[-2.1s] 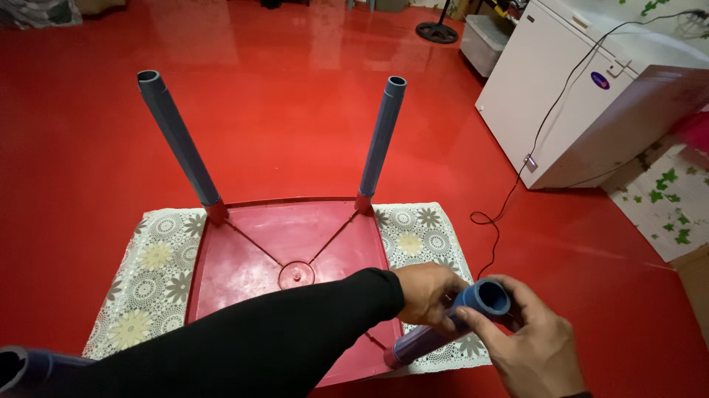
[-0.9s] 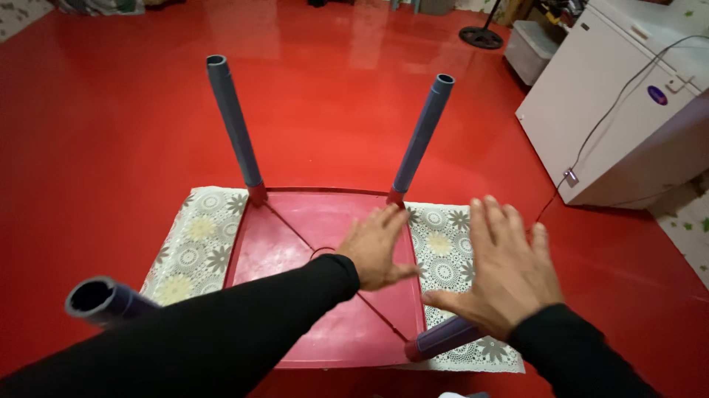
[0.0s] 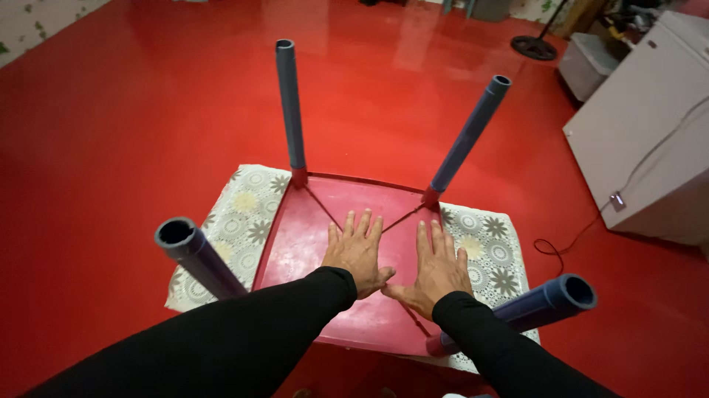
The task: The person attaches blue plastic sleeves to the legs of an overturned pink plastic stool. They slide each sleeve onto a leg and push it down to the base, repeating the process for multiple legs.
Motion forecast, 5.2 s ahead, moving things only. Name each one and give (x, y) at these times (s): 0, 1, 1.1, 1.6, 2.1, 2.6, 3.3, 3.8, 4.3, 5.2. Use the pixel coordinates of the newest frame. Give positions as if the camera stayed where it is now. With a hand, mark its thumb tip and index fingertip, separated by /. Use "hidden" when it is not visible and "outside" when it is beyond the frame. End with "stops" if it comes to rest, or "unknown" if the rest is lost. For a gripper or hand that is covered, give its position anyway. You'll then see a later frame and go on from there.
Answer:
blue plastic tube leg: (205, 263) (205, 263) (205, 263) (198, 263) (199, 262) (193, 260) (212, 258) (206, 262) (192, 255) (203, 263)
left hand: (390, 272)/(375, 217) (266, 300)/(249, 309) (245, 311)/(221, 322) (242, 273)/(232, 236) (244, 270)/(239, 241) (252, 254)/(238, 234) (264, 264)/(242, 237) (250, 276)/(260, 254) (260, 257)/(232, 235) (246, 282)/(252, 258)
right hand: (384, 291)/(422, 221) (272, 281)/(276, 193) (263, 284)/(267, 195) (196, 258)/(214, 229) (194, 254)/(217, 226) (214, 253)/(213, 223) (237, 246)/(203, 216) (191, 251)/(221, 213) (223, 252)/(190, 230) (202, 269)/(227, 214)

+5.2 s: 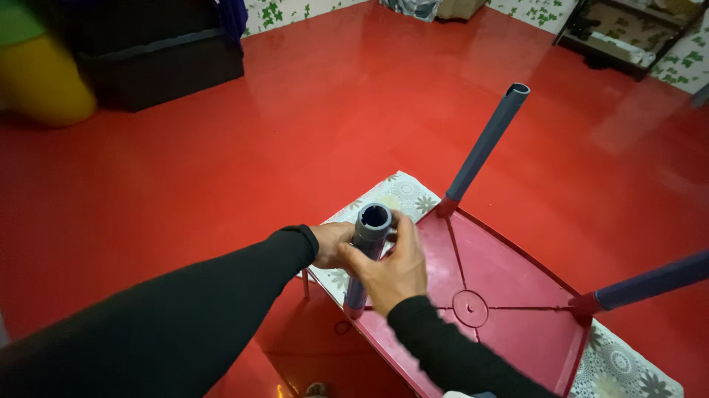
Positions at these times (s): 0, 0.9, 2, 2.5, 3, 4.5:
left hand: (362, 278)/(375, 259) (389, 270)/(364, 262) (367, 275)/(387, 260) (383, 263)/(360, 246) (365, 285)/(374, 262) (368, 288)/(357, 258)
right hand: (346, 251)/(384, 216) (391, 249)/(361, 232) (356, 240)/(384, 230) (381, 246)/(357, 233) (376, 253)/(358, 208) (384, 265)/(362, 245)

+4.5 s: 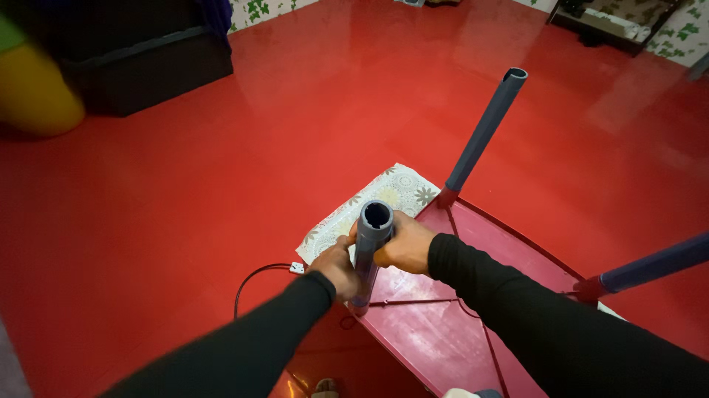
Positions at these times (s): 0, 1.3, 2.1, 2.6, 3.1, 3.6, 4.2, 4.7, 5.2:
left hand: (365, 284)/(352, 254) (391, 284)/(351, 269) (362, 286)/(378, 263) (388, 273)/(362, 257) (378, 283)/(375, 245) (375, 276)/(390, 265) (387, 286)/(357, 262) (375, 283)/(378, 255) (363, 283)/(383, 264)
right hand: (379, 261)/(356, 241) (386, 261)/(355, 245) (345, 248)/(375, 231) (375, 253)/(358, 232) (393, 256)/(357, 239) (343, 241)/(394, 217) (390, 255)/(360, 233) (392, 255)/(358, 237) (347, 250)/(390, 231)

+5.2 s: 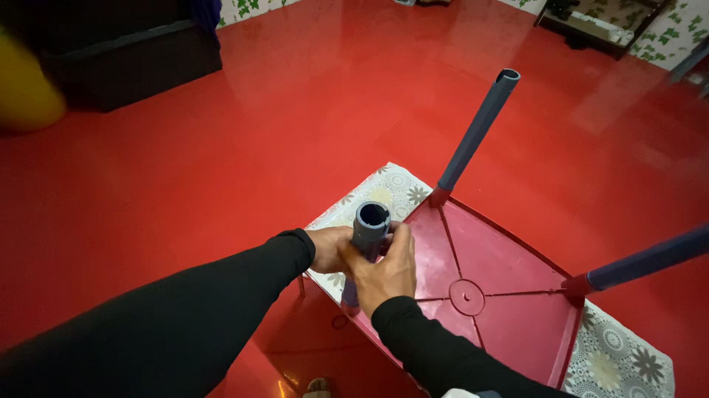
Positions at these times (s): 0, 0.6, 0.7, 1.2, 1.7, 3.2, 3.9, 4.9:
left hand: (358, 278)/(378, 259) (386, 281)/(351, 250) (380, 281)/(344, 253) (360, 279)/(368, 258) (354, 286)/(382, 252) (351, 289)/(379, 262) (380, 274)/(359, 272) (344, 280)/(375, 259)
right hand: (342, 244)/(385, 226) (386, 256)/(355, 242) (389, 257)/(354, 244) (367, 260)/(357, 204) (342, 249)/(374, 235) (339, 260)/(382, 237) (393, 258)/(355, 245) (345, 255)/(381, 234)

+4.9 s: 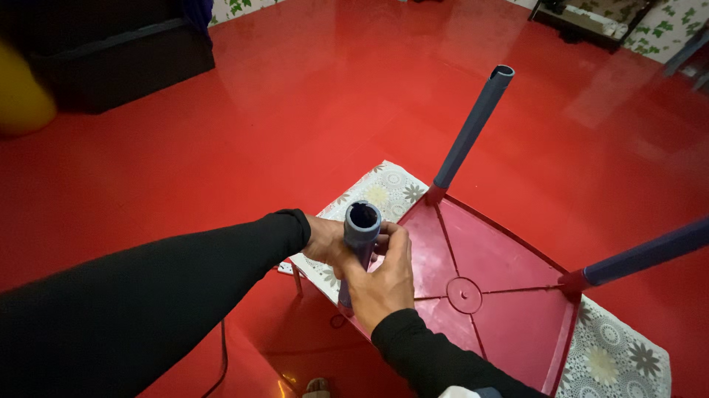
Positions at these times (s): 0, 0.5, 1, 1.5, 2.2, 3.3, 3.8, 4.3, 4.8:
blue plastic tube leg: (357, 252) (366, 241) (368, 242) (386, 201) (386, 184) (373, 224) (367, 238) stops
left hand: (341, 278)/(373, 256) (382, 270)/(349, 255) (376, 269)/(348, 255) (395, 224)/(362, 217) (398, 206)/(378, 181) (376, 229)/(368, 222) (370, 244)/(360, 235) (368, 252)/(360, 240) (380, 253)/(359, 234)
right hand: (342, 253)/(378, 231) (372, 251)/(350, 230) (388, 254)/(355, 237) (408, 194)/(373, 166) (398, 155)/(401, 157) (376, 230)/(379, 226) (368, 244)/(370, 245) (373, 250)/(371, 250) (379, 239)/(396, 235)

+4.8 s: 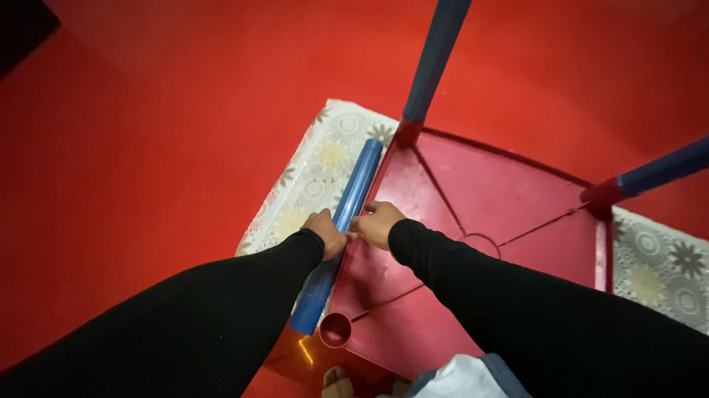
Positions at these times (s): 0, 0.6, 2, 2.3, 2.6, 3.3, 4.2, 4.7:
blue plastic tube leg: (341, 230) (369, 243) stops
blue plastic tube leg with notched end: (435, 57) (435, 57) (435, 57) (471, 80) (476, 70) (468, 62) (467, 77) (465, 71)
left hand: (358, 237)/(325, 217) (409, 191)/(375, 130) (466, 97)/(426, 34) (497, 75)/(503, 45) (481, 77)/(486, 63) (498, 65)/(459, 27) (458, 69)/(472, 58) (483, 68)/(484, 43)
right hand: (352, 224)/(370, 206) (401, 170)/(453, 127) (463, 63)/(532, 24) (478, 34)/(508, 6) (478, 7)/outside (488, 27)/outside outside (482, 10)/outside

